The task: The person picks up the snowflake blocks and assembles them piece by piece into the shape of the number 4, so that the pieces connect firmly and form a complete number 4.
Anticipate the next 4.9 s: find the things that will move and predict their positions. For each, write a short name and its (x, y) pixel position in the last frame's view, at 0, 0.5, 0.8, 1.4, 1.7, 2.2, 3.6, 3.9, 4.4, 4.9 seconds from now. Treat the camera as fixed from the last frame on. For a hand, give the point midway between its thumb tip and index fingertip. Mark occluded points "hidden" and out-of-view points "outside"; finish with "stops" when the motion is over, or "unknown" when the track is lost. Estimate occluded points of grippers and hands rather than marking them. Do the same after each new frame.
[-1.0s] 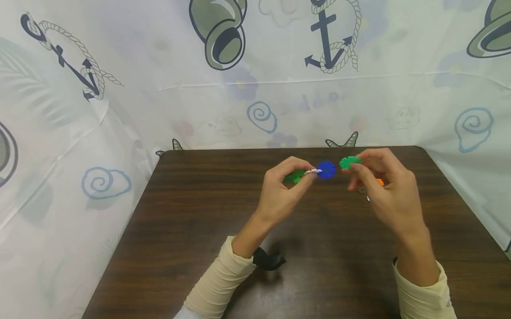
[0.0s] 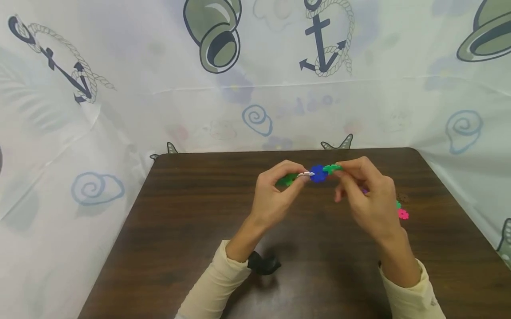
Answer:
green snowflake block: (332, 168) (328, 166) (328, 166) (324, 166) (325, 167) (325, 167) (326, 167) (324, 167) stops
brown snowflake block: (402, 198) (402, 198) (402, 198) (402, 198) (402, 198) (402, 198) (402, 198) (403, 195) (399, 189) (396, 165)
right hand: (329, 171) (325, 170) (324, 170) (372, 147) (413, 145) (436, 166) (402, 193) (397, 191) (394, 187) (384, 164)

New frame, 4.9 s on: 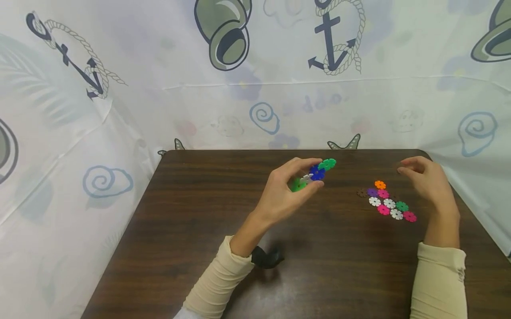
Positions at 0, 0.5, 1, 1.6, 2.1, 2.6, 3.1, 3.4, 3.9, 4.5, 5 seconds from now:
brown snowflake block: (405, 166) (394, 148) (378, 150) (354, 163) (346, 169) (344, 167) (339, 164) stops
right hand: (392, 165) (389, 149) (373, 149) (351, 162) (342, 167) (340, 165) (334, 163) (335, 163) (341, 161) (413, 142) (460, 166)

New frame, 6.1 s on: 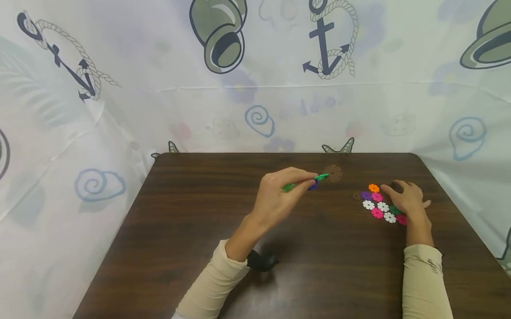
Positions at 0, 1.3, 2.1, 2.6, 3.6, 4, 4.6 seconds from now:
orange snowflake block: (374, 188) (376, 186) (375, 159) (380, 150) (363, 158) (347, 165) (338, 164)
right hand: (384, 182) (370, 183) (369, 156) (371, 148) (356, 160) (345, 167) (337, 167)

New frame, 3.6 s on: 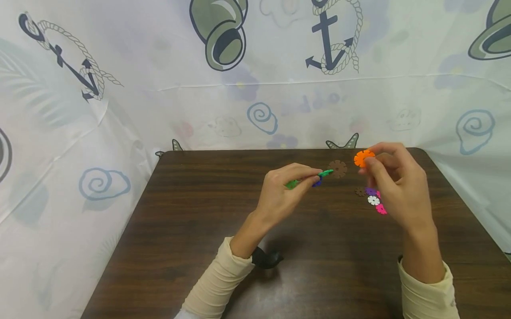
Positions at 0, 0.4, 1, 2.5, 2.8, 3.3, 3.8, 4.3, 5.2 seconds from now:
chain of green, white and blue snowflake blocks: (302, 180) (301, 181) (297, 180) (298, 153) (286, 157) (284, 148) (290, 147) stops
green snowflake block: (326, 173) (325, 174) (322, 172) (321, 160) (305, 165) stops
brown snowflake block: (338, 169) (337, 169) (334, 168) (324, 168) (308, 174) stops
orange snowflake block: (365, 159) (353, 164) (346, 164) (331, 170) (317, 174) stops
left hand: (313, 177) (313, 178) (309, 176) (305, 178) (306, 182) (303, 175) stops
right hand: (360, 157) (349, 164) (341, 165) (329, 174) (313, 180) (349, 157) (428, 157) (409, 183) (382, 193)

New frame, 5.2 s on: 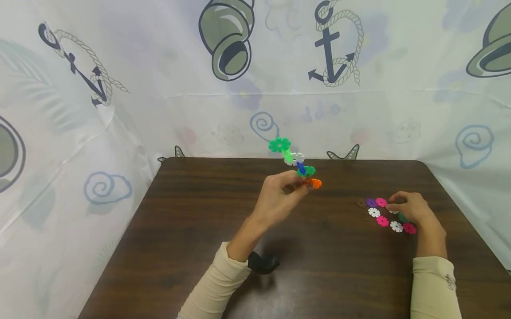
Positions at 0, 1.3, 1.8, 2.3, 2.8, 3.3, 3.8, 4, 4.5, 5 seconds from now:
white snowflake block: (393, 210) (385, 199) (385, 177) (382, 168) (377, 168) (376, 169) (373, 170) (372, 170) (368, 171) (365, 172)
right hand: (382, 203) (378, 194) (379, 176) (377, 168) (372, 167) (371, 168) (369, 170) (368, 170) (363, 171) (360, 172)

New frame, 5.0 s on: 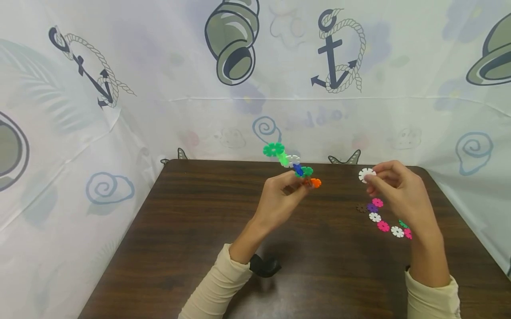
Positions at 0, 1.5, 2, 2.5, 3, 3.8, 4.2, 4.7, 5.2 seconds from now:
chain of green, white and blue snowflake blocks: (288, 160) (292, 165) (293, 164) (297, 165) (299, 171) (303, 169) (304, 172) (297, 162) (276, 149)
green snowflake block: (305, 172) (308, 176) (309, 176) (312, 176) (315, 179) (315, 180) (316, 182) (311, 175) (293, 164)
brown snowflake block: (308, 182) (310, 186) (312, 185) (314, 185) (315, 187) hidden hidden hidden (301, 171)
orange snowflake block: (315, 183) (317, 187) (319, 187) (321, 186) (322, 188) (323, 189) (325, 192) (320, 185) (307, 176)
white snowflake block: (366, 175) (352, 182) (349, 181) (346, 178) (335, 182) (328, 181) (328, 181) (324, 178) (307, 167)
left hand: (306, 186) (307, 187) (309, 187) (310, 188) (312, 191) (313, 190) (314, 192) (312, 187) (300, 177)
right hand: (361, 176) (347, 184) (344, 182) (340, 179) (331, 182) (321, 179) (323, 179) (318, 177) (370, 167)

